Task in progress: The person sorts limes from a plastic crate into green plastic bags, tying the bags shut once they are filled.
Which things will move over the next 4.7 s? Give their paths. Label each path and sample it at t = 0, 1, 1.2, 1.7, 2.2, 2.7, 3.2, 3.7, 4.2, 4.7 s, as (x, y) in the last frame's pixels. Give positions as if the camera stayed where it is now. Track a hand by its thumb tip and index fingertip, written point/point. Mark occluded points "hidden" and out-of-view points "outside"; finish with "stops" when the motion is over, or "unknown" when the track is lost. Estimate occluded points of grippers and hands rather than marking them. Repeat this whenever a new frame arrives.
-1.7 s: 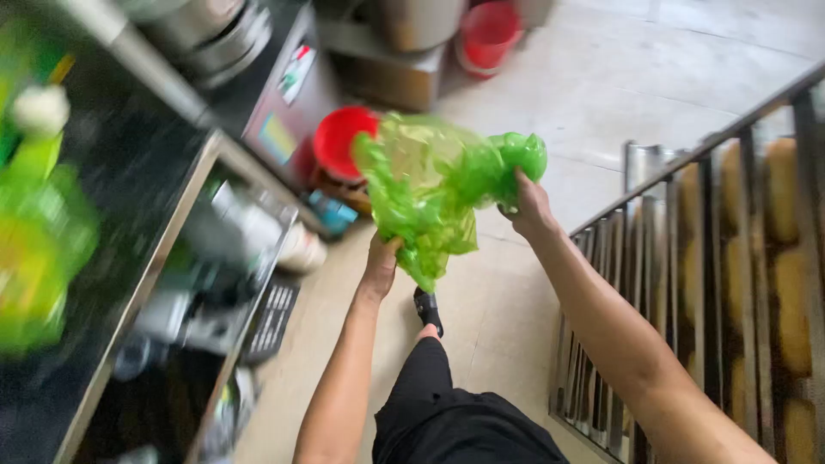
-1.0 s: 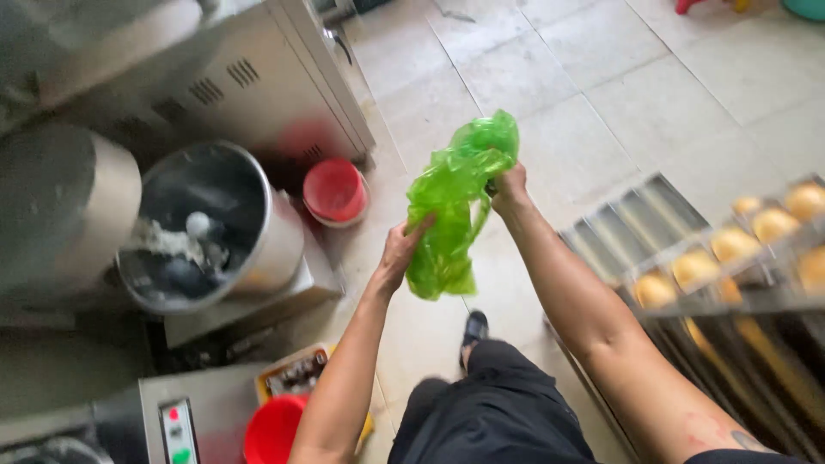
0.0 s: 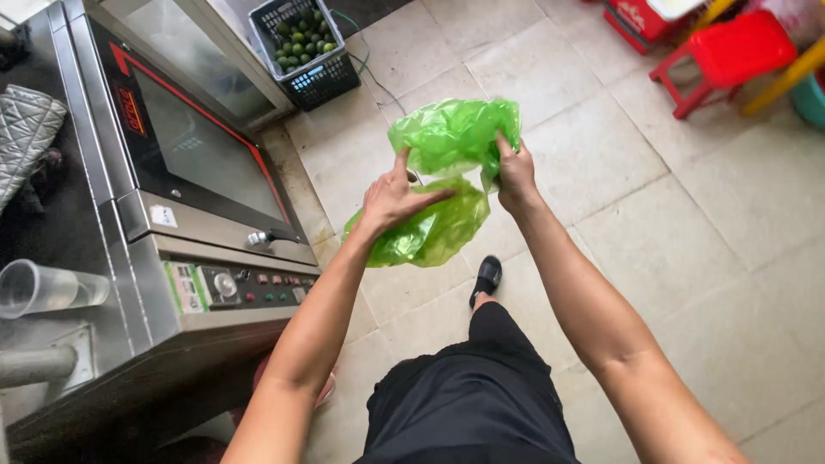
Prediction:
green plastic bag: (454, 133) outside outside outside outside outside (346, 42) (355, 45) (320, 22) (329, 11)
crumpled yellow-green plastic bag: (419, 226) outside outside outside outside outside (352, 4) (344, 15) outside outside
left hand: (450, 197)/(406, 142) outside outside outside outside outside (355, 29)/(356, 34) (342, 37)/(340, 53) (321, 15)/(319, 31) (326, 12)/(329, 16)
right hand: (496, 129)/(491, 129) outside outside outside outside outside (329, 23)/(325, 29) (335, 20)/(323, 28) (324, 6)/(313, 6) (282, 17)/(279, 20)

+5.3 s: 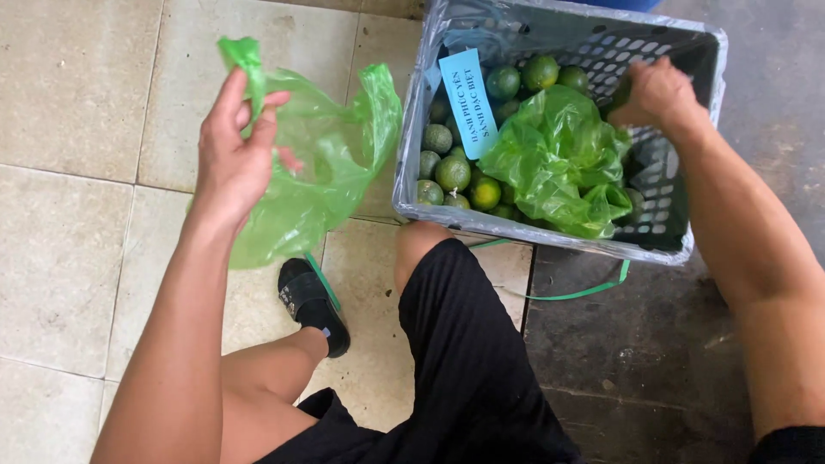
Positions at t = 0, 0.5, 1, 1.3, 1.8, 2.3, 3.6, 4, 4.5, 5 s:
green plastic bag: (309, 161) (278, 108) (264, 132) (202, 126) (262, 146) (282, 157) (277, 165) (274, 159) (276, 140) (276, 151)
blue paper label: (469, 103) (469, 103) (469, 103) (469, 103) (469, 103) (469, 103) (469, 103) (469, 103) (469, 103) (466, 124)
green lime: (621, 97) (531, 94) (506, 88) (333, 168) hidden hidden hidden hidden hidden hidden
green lime: (541, 72) (526, 53) (504, 26) hidden hidden hidden hidden hidden hidden hidden
green lime: (452, 173) (452, 173) (452, 173) (452, 173) (452, 173) (452, 173) (454, 171) (454, 153) hidden hidden
left hand: (270, 110)/(246, 53) (240, 97)/(216, 59) (225, 97)/(224, 64) (282, 103)/(290, 76) (147, 88)/(125, 23) (201, 85)/(188, 29) (218, 96)/(196, 49) (207, 83)/(214, 54) (217, 97)/(210, 53) (198, 90)/(169, 28)
right hand: (617, 127)/(632, 83) (518, 69)/(561, 62) (497, 55)/(519, 6) (295, 129)/(306, 133) (307, 150)/(308, 135) (481, 94)/(516, 57) (453, 162)/(457, 151) (455, 144)/(460, 131) (278, 173)/(288, 174) (437, 78)/(434, 76)

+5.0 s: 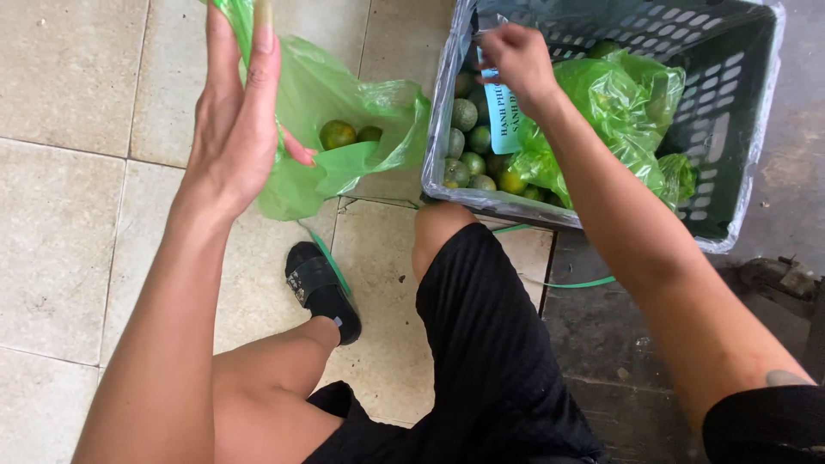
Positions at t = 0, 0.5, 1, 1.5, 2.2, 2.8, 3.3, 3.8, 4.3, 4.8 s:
green plastic bag: (338, 122) (357, 127) (348, 125) (341, 125) (333, 133) (352, 120) (343, 122) stops
crumpled yellow-green plastic bag: (616, 122) (666, 115) (604, 116) stops
blue paper label: (504, 103) (627, 53) (569, 60) stops
green lime: hidden (534, 86) hidden hidden (476, 94) hidden hidden hidden hidden hidden
green lime: hidden hidden hidden hidden hidden hidden hidden hidden (519, 95) (516, 52)
left hand: (265, 39)/outside (308, 53)/outside (307, 59)/outside (298, 63)/(233, 13) (292, 61)/(233, 15) (329, 71)/(280, 20) (274, 58)/(233, 12) (296, 73)/(236, 30) (299, 73)/(243, 23) (299, 72)/(247, 36)
right hand: (482, 50)/(475, 48) (573, 121)/(583, 113) (488, 139)/(493, 108) (481, 140)/(490, 101) (473, 98)/(494, 71) (314, 156)/(324, 160) (483, 88)/(503, 68) (504, 143)/(515, 97) (504, 86)/(525, 80) (531, 21)/(512, 44)

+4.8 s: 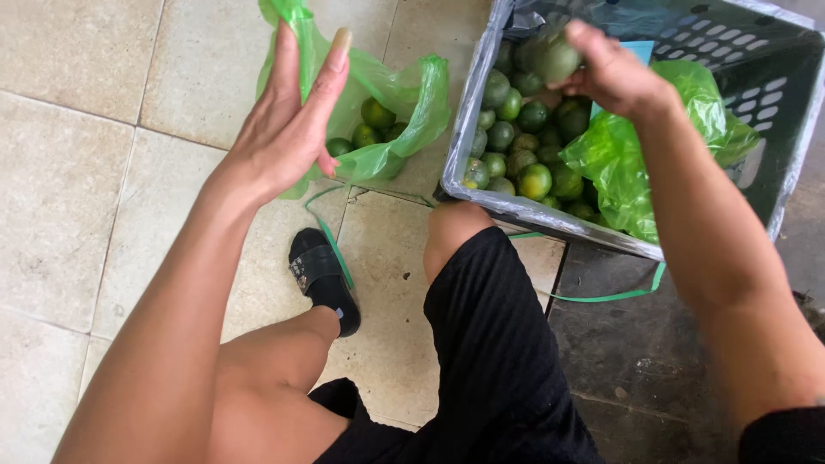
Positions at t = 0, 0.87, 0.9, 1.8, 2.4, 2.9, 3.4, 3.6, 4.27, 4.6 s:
green plastic bag: (374, 116) (369, 120) (377, 121) (386, 126) (385, 123) (375, 119) (377, 113) (369, 138) (381, 129) (370, 138)
yellow-green lime: (534, 182) (534, 182) (534, 182) (526, 177) (521, 174) (545, 125) (345, 148) hidden hidden hidden
green lime: hidden hidden hidden (497, 93) (493, 119) (529, 66) hidden hidden hidden hidden
green lime: hidden hidden hidden hidden hidden hidden hidden hidden (482, 141) (522, 58)
left hand: (340, 55)/(282, 10) (316, 41)/outside (317, 46)/outside (341, 63)/(286, 8) (344, 63)/(284, 5) (343, 74)/(291, 22) (336, 91)/(312, 4) (320, 79)/(295, 6) (344, 86)/(305, 17) (342, 89)/(298, 20)
right hand: (575, 25)/(550, 48) (443, 80)/(435, 80) (467, 72)/(461, 78) (499, 205)/(504, 173) (519, 99)/(479, 127) (552, 42)/(514, 70) (332, 121)/(336, 134) (342, 115)/(344, 106) (468, 162)/(481, 120) (507, 87)/(544, 65)

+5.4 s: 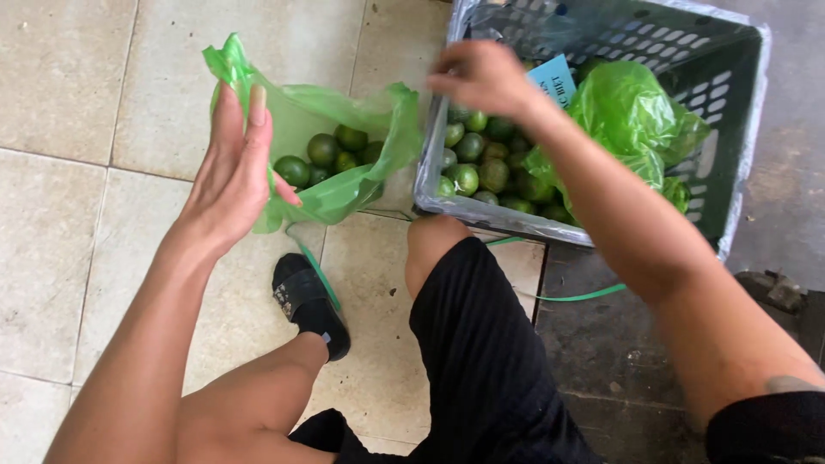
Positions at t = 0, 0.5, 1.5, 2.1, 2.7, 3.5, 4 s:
green plastic bag: (329, 152) (347, 146) (371, 149) (363, 143) (357, 146) (336, 157) (351, 144)
crumpled yellow-green plastic bag: (621, 131) (654, 161) (713, 283) stops
yellow-green lime: hidden hidden (615, 145) hidden hidden (331, 166) hidden
left hand: (257, 101)/(229, 49) (280, 95)/(243, 56) (324, 90)/(279, 44) (313, 86)/(267, 48) (308, 82)/(259, 47) (276, 105)/(250, 65) (280, 95)/(254, 53)
right hand: (432, 85)/(435, 74) (672, 137)/(682, 101) (644, 206)/(628, 183) (591, 129)/(625, 122) (589, 124)/(596, 104) (302, 141)/(310, 130) (544, 102)/(574, 70)

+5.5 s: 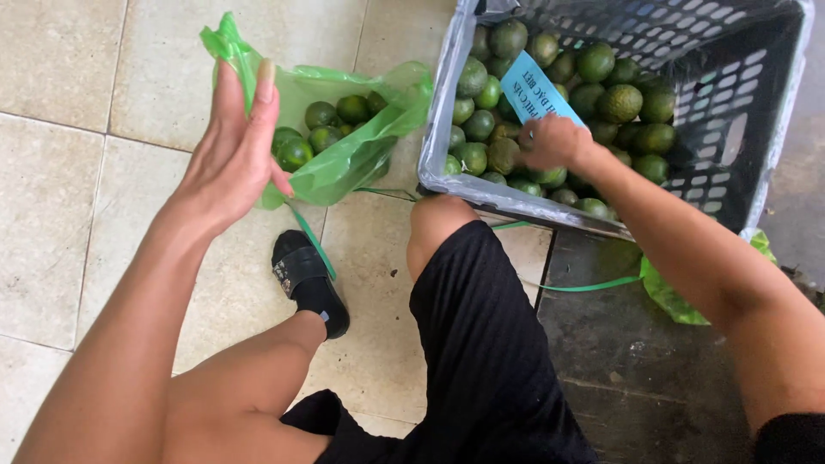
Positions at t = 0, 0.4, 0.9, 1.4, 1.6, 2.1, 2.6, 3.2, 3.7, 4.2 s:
green plastic bag: (335, 131) (345, 130) (332, 137) (317, 136) (301, 148) (299, 127) (308, 132) (303, 145) (299, 150) (321, 134)
green lime: (504, 155) (500, 157) (502, 103) (343, 133) (269, 147) hidden hidden hidden hidden hidden
green lime: (508, 37) (508, 37) (508, 37) (508, 37) (508, 37) (501, 28) (477, 37) (371, 32) hidden hidden
green lime: (469, 76) (469, 76) (469, 76) (469, 76) (469, 76) (469, 76) (436, 81) (367, 91) hidden hidden
left hand: (268, 78)/(222, 34) (276, 72)/(224, 26) (257, 76)/(213, 39) (246, 74)/(220, 36) (208, 78)/(182, 53) (211, 76)/(180, 52) (225, 83)/(192, 53) (230, 77)/(202, 65) (225, 89)/(201, 58) (229, 89)/(207, 59)
right hand: (512, 157)/(526, 135) (514, 186)/(493, 141) (500, 136)/(500, 79) (293, 172)/(297, 149) (292, 127)/(274, 120) (486, 38)/(525, 8) (448, 65)/(482, 8) (363, 88)/outside (321, 104)/(308, 87) (582, 91)/(620, 35)

